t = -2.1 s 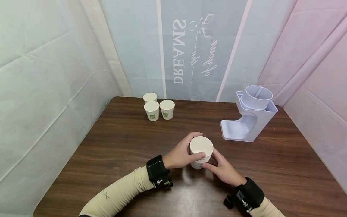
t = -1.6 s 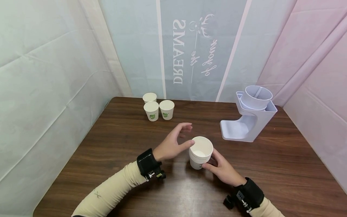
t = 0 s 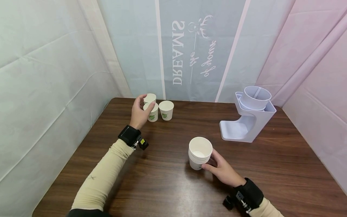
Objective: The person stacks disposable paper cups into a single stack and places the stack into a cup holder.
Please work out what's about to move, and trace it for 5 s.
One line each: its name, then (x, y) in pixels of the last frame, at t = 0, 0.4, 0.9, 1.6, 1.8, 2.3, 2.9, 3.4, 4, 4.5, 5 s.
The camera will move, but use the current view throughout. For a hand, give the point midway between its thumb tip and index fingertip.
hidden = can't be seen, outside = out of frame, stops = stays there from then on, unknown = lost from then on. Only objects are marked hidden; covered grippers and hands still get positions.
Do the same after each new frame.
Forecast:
white paper cup with green logo: (152, 112) (152, 112) (152, 112) (151, 112) (151, 112) (149, 113) (145, 114) (149, 114) (172, 119) (190, 125) (201, 134)
left hand: (152, 98) (149, 102) (152, 106) (152, 107) (152, 107) (149, 108) (145, 107) (149, 106) (174, 111) (194, 119) (205, 129)

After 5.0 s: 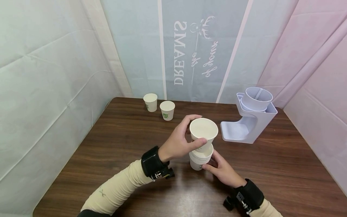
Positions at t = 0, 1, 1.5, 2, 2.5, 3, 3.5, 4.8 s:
white paper cup with green logo: (203, 134) (204, 142) (203, 146) (202, 148) stops
left hand: (207, 129) (208, 139) (206, 143) (205, 146) (205, 148) (205, 147) (205, 147) (172, 96)

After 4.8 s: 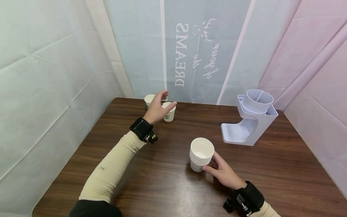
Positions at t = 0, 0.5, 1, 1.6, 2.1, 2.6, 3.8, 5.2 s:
white paper cup with green logo: (169, 112) (169, 112) (169, 112) (169, 112) (170, 113) (168, 114) (175, 122) (203, 136)
left hand: (174, 97) (171, 99) (172, 104) (171, 106) (172, 107) (170, 107) (179, 116) (210, 131)

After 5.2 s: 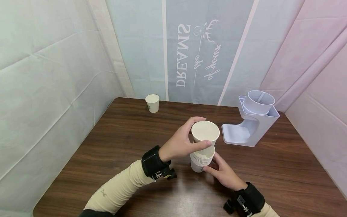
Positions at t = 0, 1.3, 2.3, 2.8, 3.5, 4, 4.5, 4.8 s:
white paper cup with green logo: (205, 136) (204, 147) (203, 151) stops
left hand: (211, 132) (211, 145) (210, 149) (209, 149) (209, 150) (209, 151) (208, 146) (200, 131)

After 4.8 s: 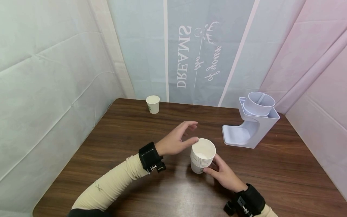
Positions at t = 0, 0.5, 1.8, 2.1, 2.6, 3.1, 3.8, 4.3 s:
white paper cup with green logo: (153, 104) (153, 104) (153, 104) (155, 104) (155, 104) (157, 106) (159, 108) (160, 106)
left hand: (201, 132) (180, 107) (153, 95) (154, 97) (154, 98) (157, 101) (160, 101) (161, 99)

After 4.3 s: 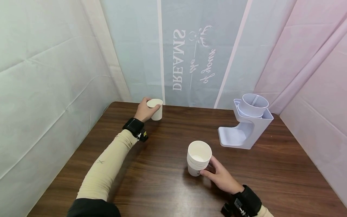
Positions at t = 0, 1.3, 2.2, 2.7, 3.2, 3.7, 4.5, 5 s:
white paper cup with green logo: (156, 109) (173, 120) (201, 136) (203, 144) (202, 149) (200, 152) stops
left hand: (157, 101) (175, 111) (206, 131) (208, 141) (209, 146) (206, 149) stops

